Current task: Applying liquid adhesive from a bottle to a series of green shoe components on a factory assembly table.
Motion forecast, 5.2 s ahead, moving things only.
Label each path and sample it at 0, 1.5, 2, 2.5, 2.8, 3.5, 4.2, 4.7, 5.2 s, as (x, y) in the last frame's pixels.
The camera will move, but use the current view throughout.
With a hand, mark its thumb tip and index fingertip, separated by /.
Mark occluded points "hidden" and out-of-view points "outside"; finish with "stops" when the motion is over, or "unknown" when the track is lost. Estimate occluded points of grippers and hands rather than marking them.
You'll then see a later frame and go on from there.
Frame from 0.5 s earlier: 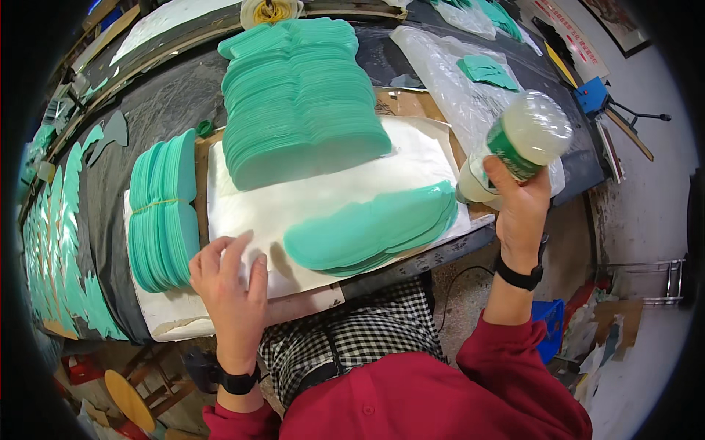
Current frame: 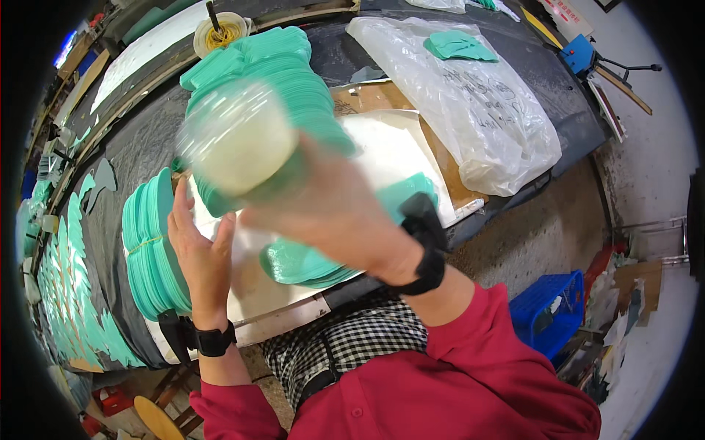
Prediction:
plastic glue bottle with green label: (245, 148) (445, 171) (411, 142) (213, 286) (432, 156) (420, 233) (226, 196) (471, 142) (495, 162)
thin green shoe piece: (347, 233) (338, 235) (309, 247) (305, 246) (305, 246) (322, 244) (344, 234) stops
left hand: (230, 216)/(186, 182) (310, 266)/(293, 241) (288, 291)/(279, 274) (272, 331)/(266, 311) (272, 310)/(262, 293) (261, 306)/(260, 288) (220, 324)/(216, 314) (263, 294)/(263, 281) (274, 274)/(263, 248)
right hand: (252, 219)/(261, 150) (394, 211)/(424, 150) (372, 176)/(397, 131) (243, 310)/(205, 243) (394, 187)/(411, 146) (378, 270)/(424, 174) (214, 288)/(198, 207) (445, 160)/(464, 125) (500, 160)/(502, 129)

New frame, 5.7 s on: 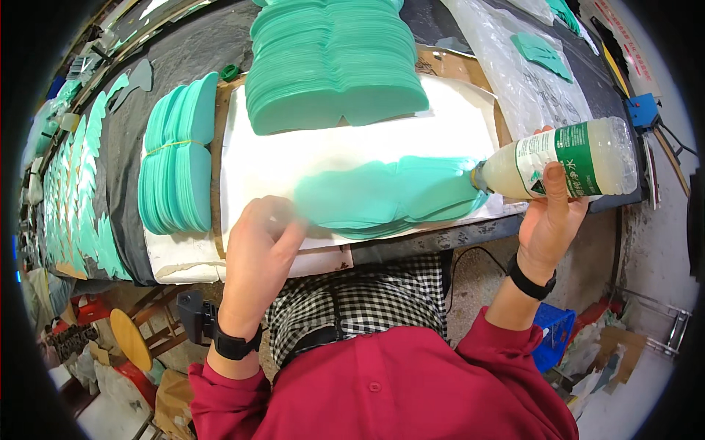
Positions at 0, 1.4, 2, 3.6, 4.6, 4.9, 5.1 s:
plastic glue bottle with green label: (556, 162) (577, 184) (531, 155) (529, 106) (388, 86) (246, 122) (457, 75)
thin green shoe piece: (386, 190) (375, 154) (369, 192) (391, 186) stops
left hand: (297, 222)/(289, 214) (289, 206)/(287, 201) (308, 220)/(316, 218) (315, 231)/(338, 216) (211, 248)/(212, 214) (230, 230)/(234, 202) (229, 229)/(235, 201)
right hand: (555, 165)/(568, 135) (607, 195)/(603, 147) (502, 184)/(534, 108) (485, 120)/(511, 94) (308, 158)/(355, 75) (260, 200)/(289, 99) (407, 115)/(436, 69)

